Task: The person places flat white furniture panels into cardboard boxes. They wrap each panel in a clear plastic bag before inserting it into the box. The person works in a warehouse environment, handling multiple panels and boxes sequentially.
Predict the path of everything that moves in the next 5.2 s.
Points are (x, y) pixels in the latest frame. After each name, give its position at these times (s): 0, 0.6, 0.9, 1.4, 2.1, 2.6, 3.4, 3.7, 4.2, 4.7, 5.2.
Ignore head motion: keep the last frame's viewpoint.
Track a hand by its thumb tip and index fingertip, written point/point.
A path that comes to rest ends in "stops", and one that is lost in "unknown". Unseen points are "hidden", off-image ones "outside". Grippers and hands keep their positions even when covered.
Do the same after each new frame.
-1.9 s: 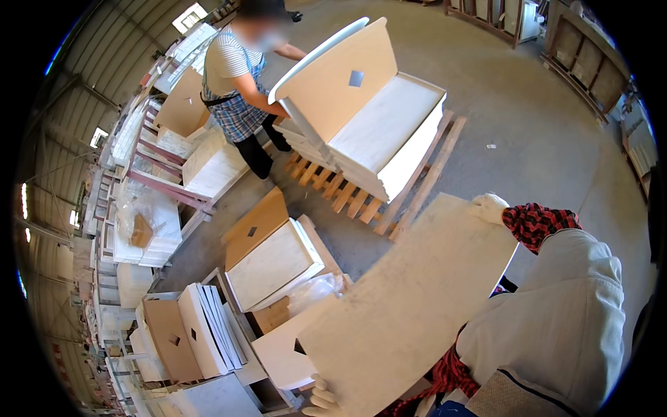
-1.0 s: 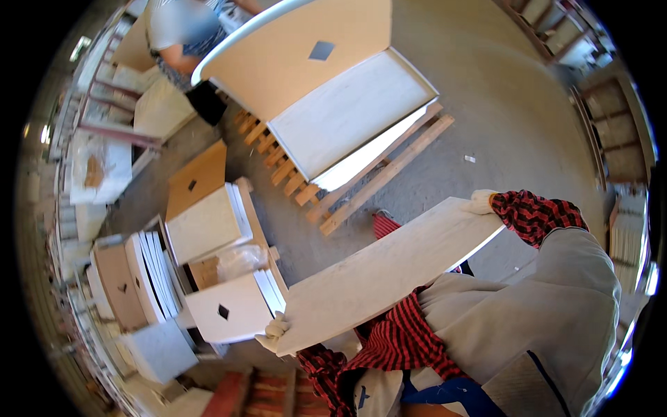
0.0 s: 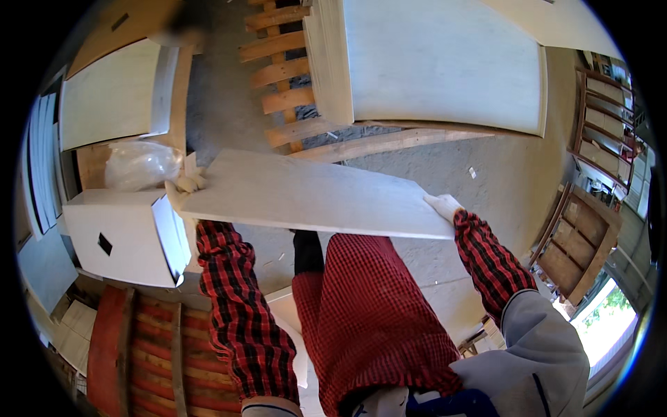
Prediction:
white marble-patterned panel: (318, 198) (311, 149) (328, 136) (354, 120) stops
clear plastic bag: hidden hidden hidden hidden hidden (114, 259) (143, 323) outside hidden hidden outside
white cardboard box with diamond cutout: (120, 238) (120, 238) (120, 238) (120, 238) (124, 245) (100, 269) (106, 246) stops
left hand: (171, 180)/(186, 196) (181, 138)/(202, 133) (196, 133)/(205, 123) (183, 286)/(185, 281) (158, 294)/(160, 283) (78, 294)/(71, 267) (177, 338)/(140, 321) outside/(252, 410) unknown
right hand: (430, 200)/(426, 198) (434, 145)/(436, 146) (455, 152)/(450, 163) (455, 170)/(448, 172) (192, 289)/(195, 281) (124, 234)/(117, 205) (201, 342)/(203, 332) outside (593, 356)/(604, 322) unknown

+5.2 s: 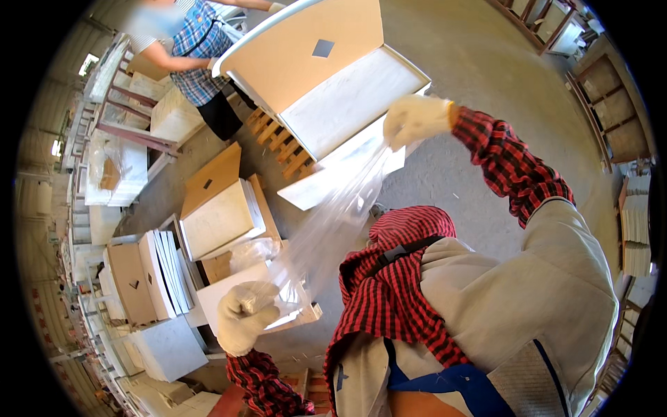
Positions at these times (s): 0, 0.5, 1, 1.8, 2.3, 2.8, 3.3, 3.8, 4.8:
clear plastic bag: (331, 217) (355, 190) (386, 158) (351, 120) (354, 126) (354, 132) (353, 130) (366, 141) (354, 146)
left hand: (275, 314)/(263, 302) (268, 257)/(258, 228) (280, 201)/(294, 193) (306, 173)/(284, 179) (286, 169)/(271, 169) (284, 180)/(277, 179) (282, 177)/(259, 172) (283, 159)/(277, 158) (270, 157)/(266, 159)
right hand: (401, 147)/(394, 142) (431, 102)/(420, 96) (441, 103)/(436, 95) (389, 122)/(377, 99) (402, 117)/(398, 117) (420, 133)/(421, 135) (408, 130)/(402, 119) (402, 86)/(404, 81) (402, 70)/(404, 67)

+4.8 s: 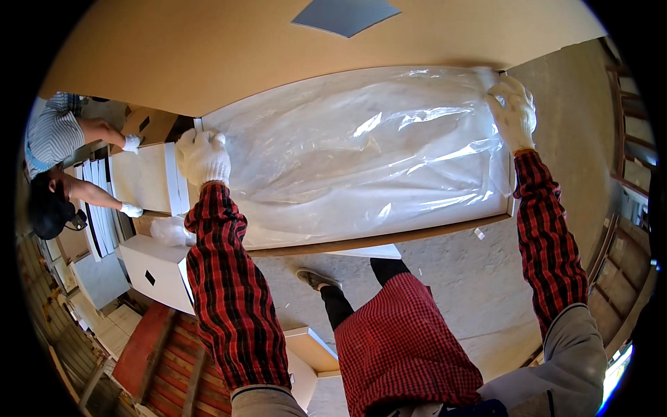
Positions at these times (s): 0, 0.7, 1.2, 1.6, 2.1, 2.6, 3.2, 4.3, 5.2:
white marble-patterned panel: (365, 252) (365, 252) (365, 252) (365, 252) (266, 234) (313, 278) (341, 366) (381, 174) (375, 157)
left hand: (217, 136)/(210, 138) (215, 134)/(208, 134) (251, 181)/(229, 158) (193, 221)/(182, 212) (211, 243)/(216, 231) (235, 266)/(231, 270) (137, 349)/(145, 323) (258, 222)/(267, 206) (351, 297)/(357, 280)
right hand: (490, 97)/(493, 92) (494, 93)/(497, 89) (488, 116)/(502, 87) (493, 229)/(489, 209) (394, 241)/(409, 251) (408, 271)/(414, 278) (505, 328)/(485, 324) (526, 191)/(524, 191) (644, 223)/(633, 187)

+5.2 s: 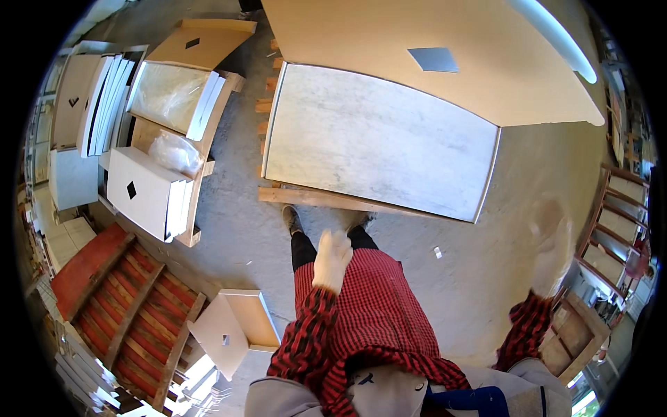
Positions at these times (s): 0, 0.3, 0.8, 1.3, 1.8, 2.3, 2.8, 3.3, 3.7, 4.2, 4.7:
white cardboard box with diamond cutout: (380, 130) (384, 130) (378, 148) (371, 145) (372, 143) (371, 134) (362, 139) (367, 131) (388, 139) (376, 131) (399, 117)
left hand: (324, 237)/(330, 230) (327, 171)/(318, 182) (298, 211)/(325, 185) (336, 198)/(331, 191) (343, 212)/(346, 204) (266, 183)/(278, 177) (281, 175)/(291, 169) (272, 163)/(276, 155) (308, 171)/(300, 153) (412, 206)/(443, 181) (422, 212)/(452, 180)
right hand: (561, 218)/(555, 199) (558, 81)/(568, 53) (439, 228)/(438, 224) (395, 85)/(405, 76) (331, 196)/(332, 154) (334, 198)/(333, 159) (339, 199)/(338, 157) (326, 188)/(332, 164) (322, 178)/(323, 160) (417, 241)/(415, 231) (466, 220)/(453, 213)

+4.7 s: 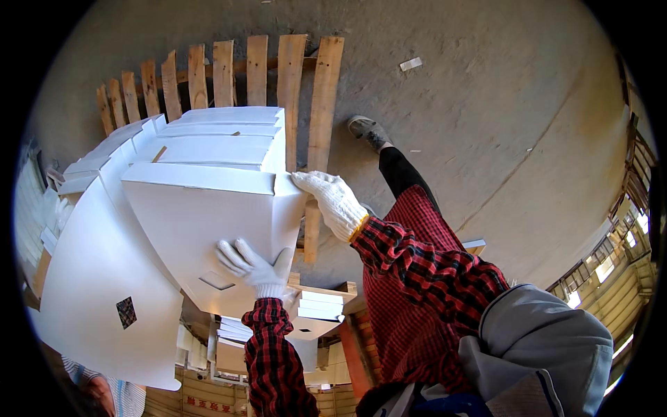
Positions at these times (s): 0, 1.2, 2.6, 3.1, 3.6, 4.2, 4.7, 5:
white cardboard box with diamond cutout: (208, 229) (205, 232) (212, 238) (225, 229) (205, 224) stops
white cardboard box with diamond cutout: (313, 323) (313, 323) (313, 323) (313, 323) (313, 323) (312, 319) (307, 338) (307, 330)
left hand: (289, 245)/(236, 238) (281, 243)/(235, 243) (167, 267)/(160, 263) (259, 288)/(264, 276) (374, 298)/(378, 287) (340, 315)/(341, 309) (291, 358)/(287, 352) (299, 350)/(296, 343)
right hand: (297, 174)/(292, 184) (281, 155)/(276, 152) (260, 144)/(260, 122) (237, 67)/(240, 42) (327, 258)/(319, 249) (339, 313)/(339, 305) (309, 325)/(302, 319) (308, 316)/(304, 313)

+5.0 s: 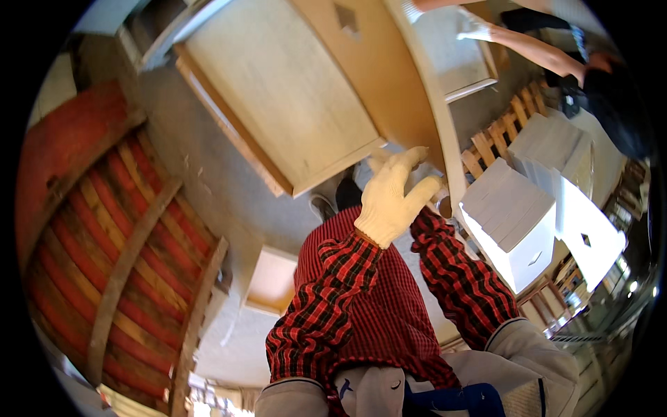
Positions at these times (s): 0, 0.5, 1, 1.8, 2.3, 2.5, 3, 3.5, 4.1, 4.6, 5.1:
white cardboard box with diamond cutout: (271, 281) (271, 281) (273, 290) (378, 373) (499, 384) (501, 371) (539, 271) (535, 257) (532, 251) (538, 258) (538, 258)
left hand: (427, 180)/(413, 155) (256, 300)/(240, 296) (251, 326)/(249, 321) outside outside outside (565, 343)/(575, 339) (506, 248)/(496, 229) (498, 245)/(488, 224) (315, 301)/(321, 296) (272, 210)/(273, 198)
right hand: (378, 169)/(378, 155) (372, 212)/(373, 202) (333, 279)/(337, 266) (452, 321)/(454, 305) (500, 346)/(526, 323) (485, 341)/(504, 325) (531, 310)/(535, 301) (524, 280)/(529, 275) (513, 285)/(514, 283) (447, 292)/(447, 283) (420, 264)/(418, 255)

